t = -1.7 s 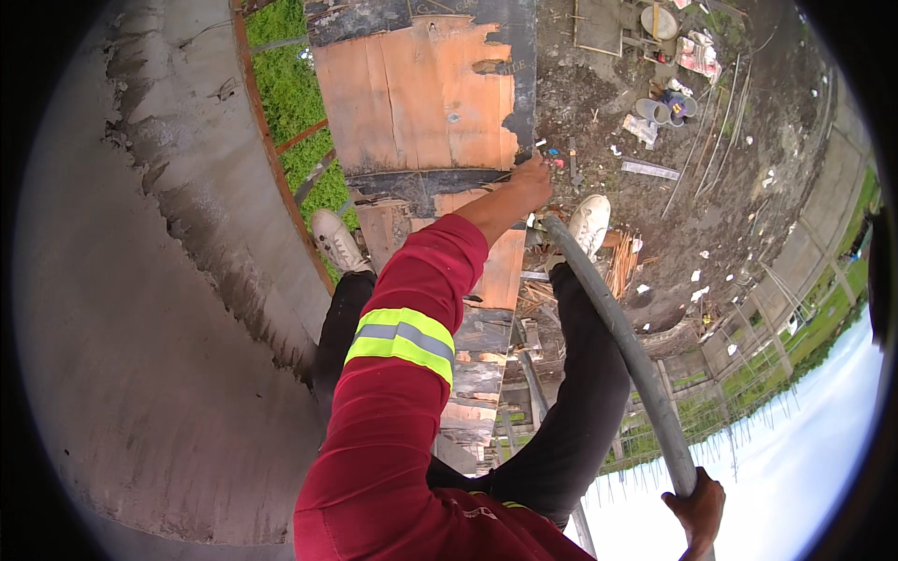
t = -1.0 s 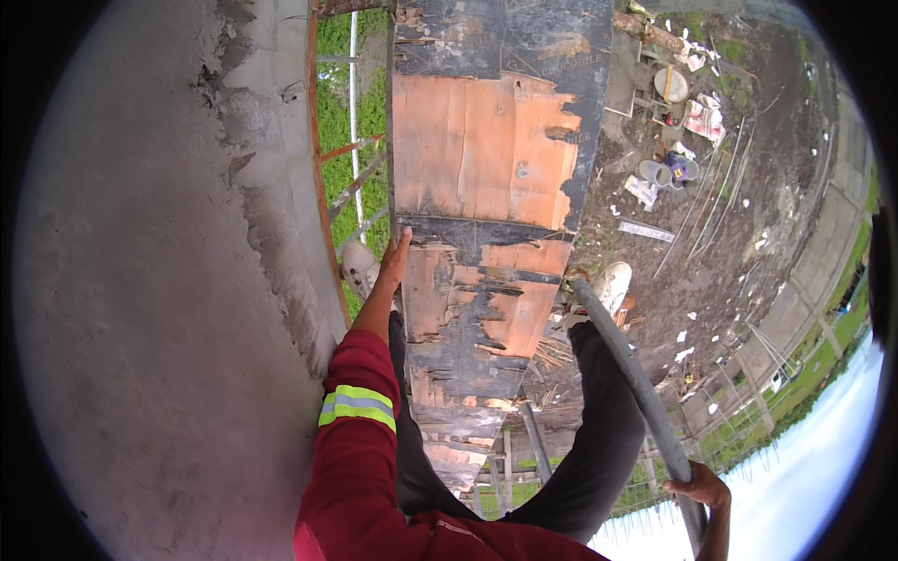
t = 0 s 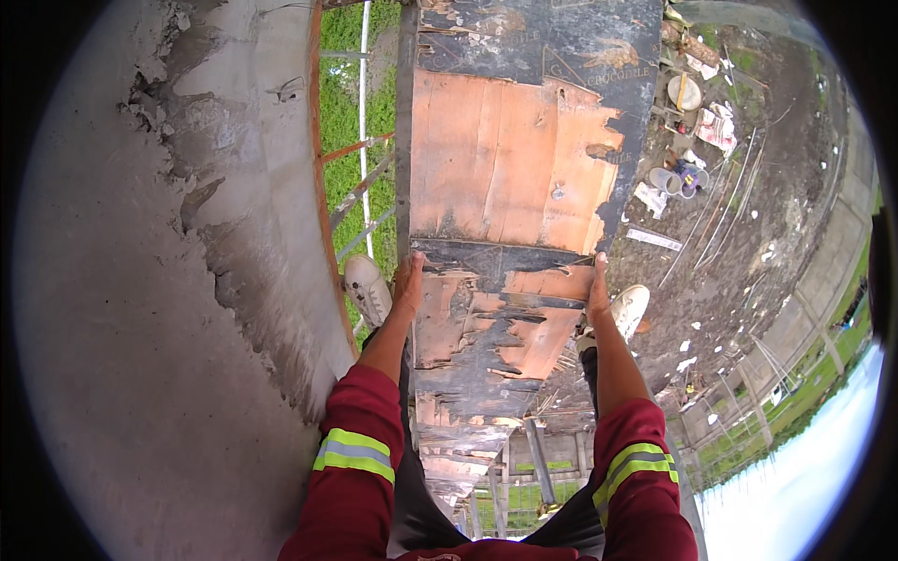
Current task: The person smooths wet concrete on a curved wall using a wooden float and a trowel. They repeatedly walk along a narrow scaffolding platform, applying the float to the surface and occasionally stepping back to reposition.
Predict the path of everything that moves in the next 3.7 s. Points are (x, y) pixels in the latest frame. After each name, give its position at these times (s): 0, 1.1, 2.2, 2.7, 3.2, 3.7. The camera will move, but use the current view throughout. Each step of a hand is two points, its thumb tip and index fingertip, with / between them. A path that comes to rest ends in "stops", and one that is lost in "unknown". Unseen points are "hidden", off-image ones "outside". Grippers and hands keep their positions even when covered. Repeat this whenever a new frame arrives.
long worn plywood plank: (505, 245) (505, 252) (503, 220) (504, 211) (508, 200) (506, 171)
left hand: (416, 251)/(417, 254) (405, 224)/(407, 216) (396, 200)/(382, 193) (399, 300)/(401, 296) (399, 266)/(384, 260) (378, 203)/(372, 191)
right hand: (603, 255)/(580, 258) (629, 228)/(594, 225) (640, 188)/(617, 185) (570, 302)/(571, 305) (599, 257)/(601, 266) (644, 202)/(643, 195)

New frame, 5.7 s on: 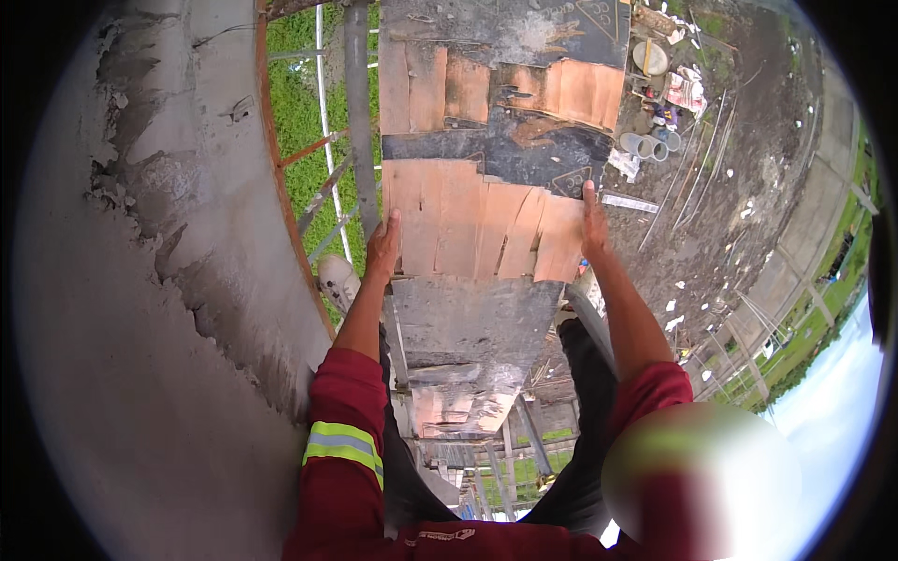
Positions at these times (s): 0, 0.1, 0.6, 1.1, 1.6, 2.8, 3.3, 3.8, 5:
long worn plywood plank: (494, 175) (490, 170) (491, 214) (489, 229) (487, 267) (487, 245) (492, 140) outside outside
left hand: (393, 216)/(394, 223) (393, 198)/(390, 209) (386, 167)/(378, 165) (413, 250)/(394, 248) (390, 269)/(375, 238) (417, 295)/(397, 284) (420, 287)/(399, 280) (474, 420)/(441, 393) outside
right hand: (588, 191)/(580, 196) (595, 168)/(587, 181) (617, 154)/(610, 157) (583, 226)/(574, 231) (610, 216)/(614, 200) (555, 321)/(572, 299) (590, 490)/(608, 472) (596, 487)/(621, 459) (612, 493)/(629, 472)

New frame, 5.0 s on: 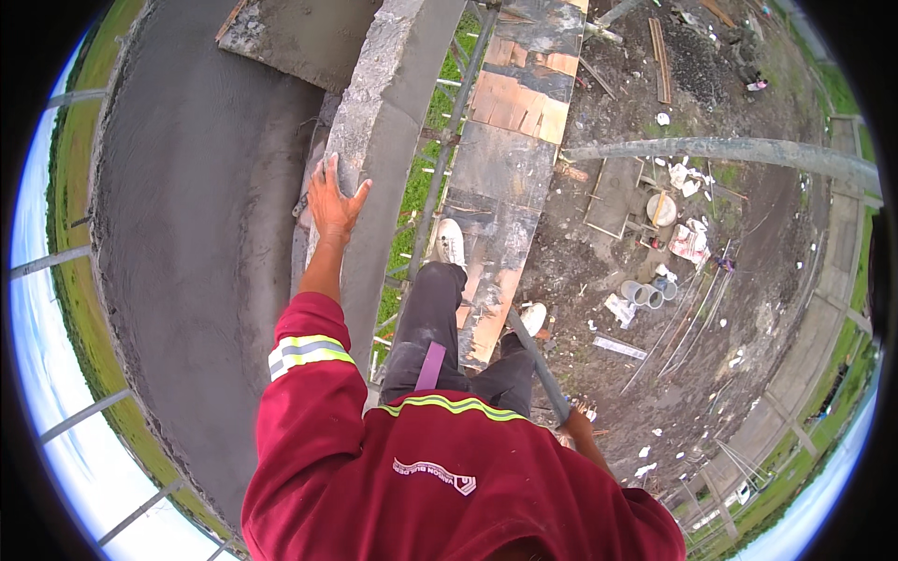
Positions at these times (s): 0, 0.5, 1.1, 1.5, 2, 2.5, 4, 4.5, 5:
square mortar-covered board: (302, 35) (302, 35) (302, 35) (302, 35) (302, 35) outside outside outside outside
rectangular wooden float: (314, 168) (314, 168) (344, 190) (299, 220) (299, 91) (599, 150) (655, 48) (645, 14) outside
pointed steel trowel: (302, 205) (302, 205) (344, 172) (291, 187) (350, 71) (633, 120) (678, 39) (669, 13) outside
left hand: (369, 184)/(334, 155) (386, 191)/(349, 159) (344, 211)/(325, 197) (292, 231)/(272, 220) (328, 163)/(306, 134) outside outside outside outside
right hand: (555, 432)/(571, 416) (533, 203)/(551, 182) (357, 173)/(358, 129) (336, 178)/(342, 140) (318, 125)/(334, 132) (606, 173)/(621, 156) (663, 59)/(673, 63) (653, 23)/(662, 33) outside

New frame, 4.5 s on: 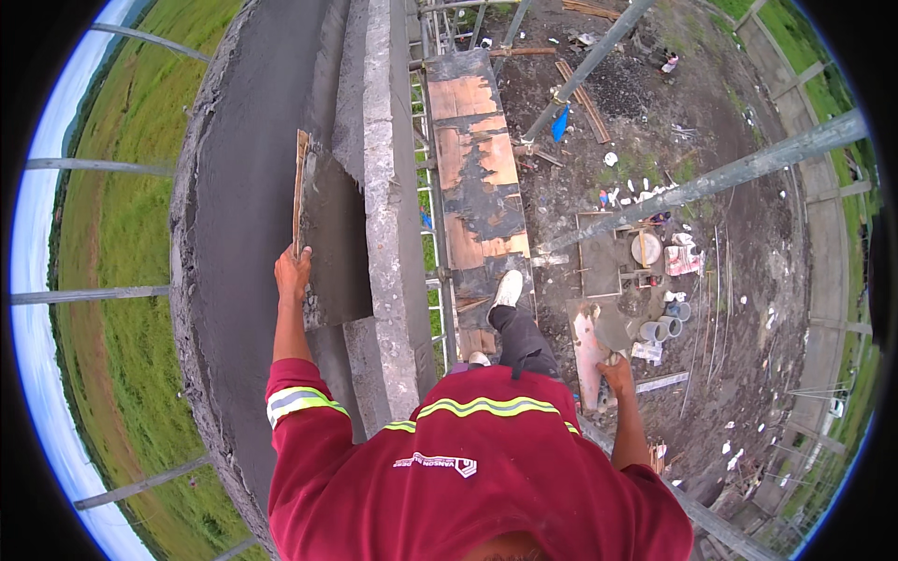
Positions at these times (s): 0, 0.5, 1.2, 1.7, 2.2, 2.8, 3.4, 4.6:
square mortar-covered board: (331, 231) (333, 240) (323, 16) (342, 9) stops
rectangular wooden float: (588, 355) (581, 241) (541, 123) (470, 56) (355, 16) (354, 25) (363, 34) (363, 34)
pointed steel trowel: (612, 332) (601, 219) (558, 101) (488, 41) (370, 5) (354, 33) stops
left hand: (307, 249)/(301, 250) (306, 242)/(300, 251) outside (401, 82)/(381, 82) (412, 101)/(390, 94) (413, 106)/(391, 97) (398, 101)/(385, 89) (393, 102)/(379, 86)
right hand: (596, 366)/(606, 352) (594, 253)/(598, 242) (554, 127)/(560, 123) (476, 60)/(482, 59) (359, 17)/(364, 17) (344, 26)/(357, 32) (659, 54)/(653, 34) (669, 38)/(665, 38)

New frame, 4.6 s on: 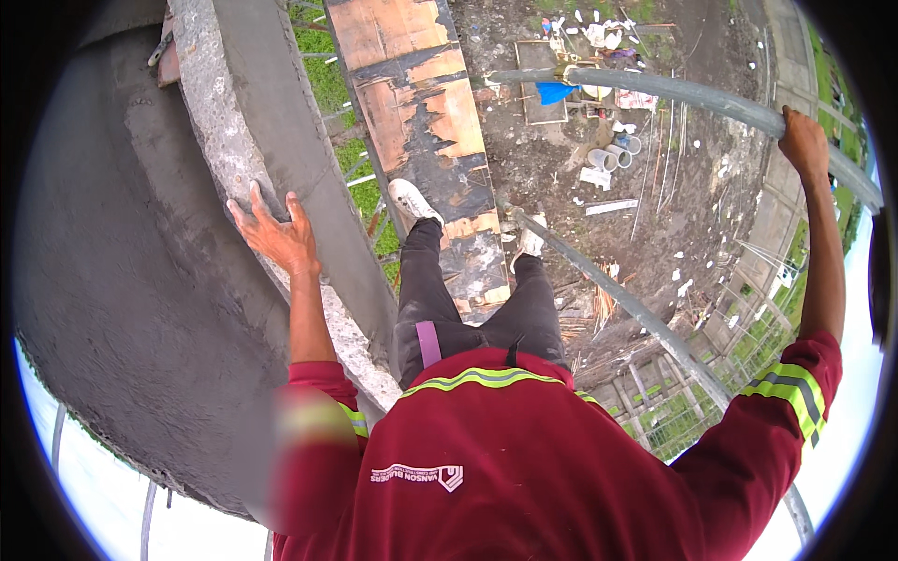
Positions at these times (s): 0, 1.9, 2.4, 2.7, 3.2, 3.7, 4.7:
long worn plywood plank: (428, 140) (428, 140) (428, 140) (428, 140) (428, 140) (428, 140) (408, 148)
left hand: (291, 194)/(252, 183) (280, 179)/(241, 171) (276, 178)/(237, 170) (273, 178)/(235, 169) (392, 193)/(372, 181) (389, 215)/(387, 219) (404, 223)/(402, 230)

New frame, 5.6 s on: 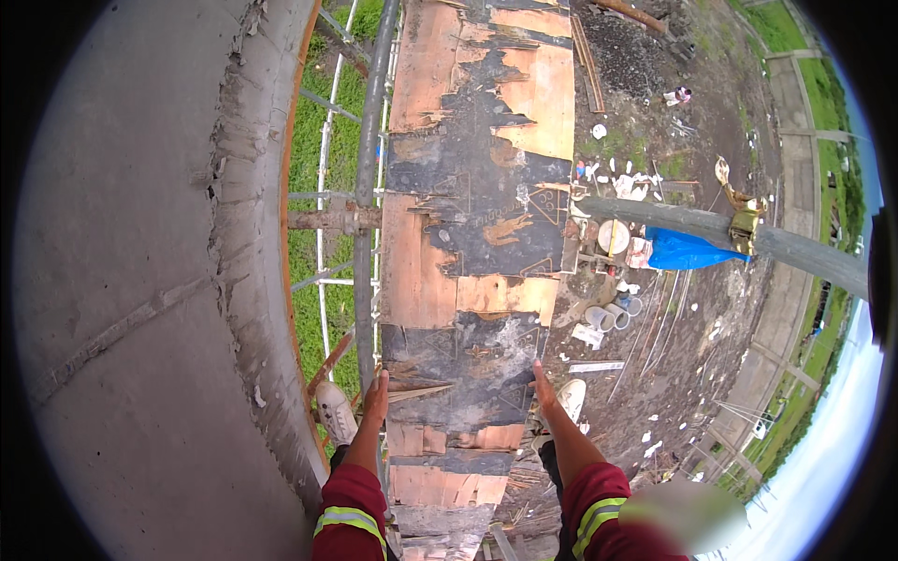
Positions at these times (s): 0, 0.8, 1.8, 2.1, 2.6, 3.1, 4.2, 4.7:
long worn plywood plank: (470, 259) (488, 274) (453, 357) (442, 403) (429, 399) (435, 391) (427, 369) (417, 380)
left hand: (383, 369)/(380, 373) (393, 311)/(380, 314) (388, 379)/(378, 378) (381, 317)/(371, 322) (384, 392)/(373, 382) (393, 410)/(381, 402) (375, 370)/(374, 368) (371, 367)/(365, 364)
right hand: (541, 357)/(529, 360) (559, 296)/(545, 305) (544, 368)/(530, 372) (556, 303)/(546, 307) (542, 369)/(542, 366) (533, 388)/(520, 391) (532, 372)/(528, 375) (535, 363)/(527, 367)

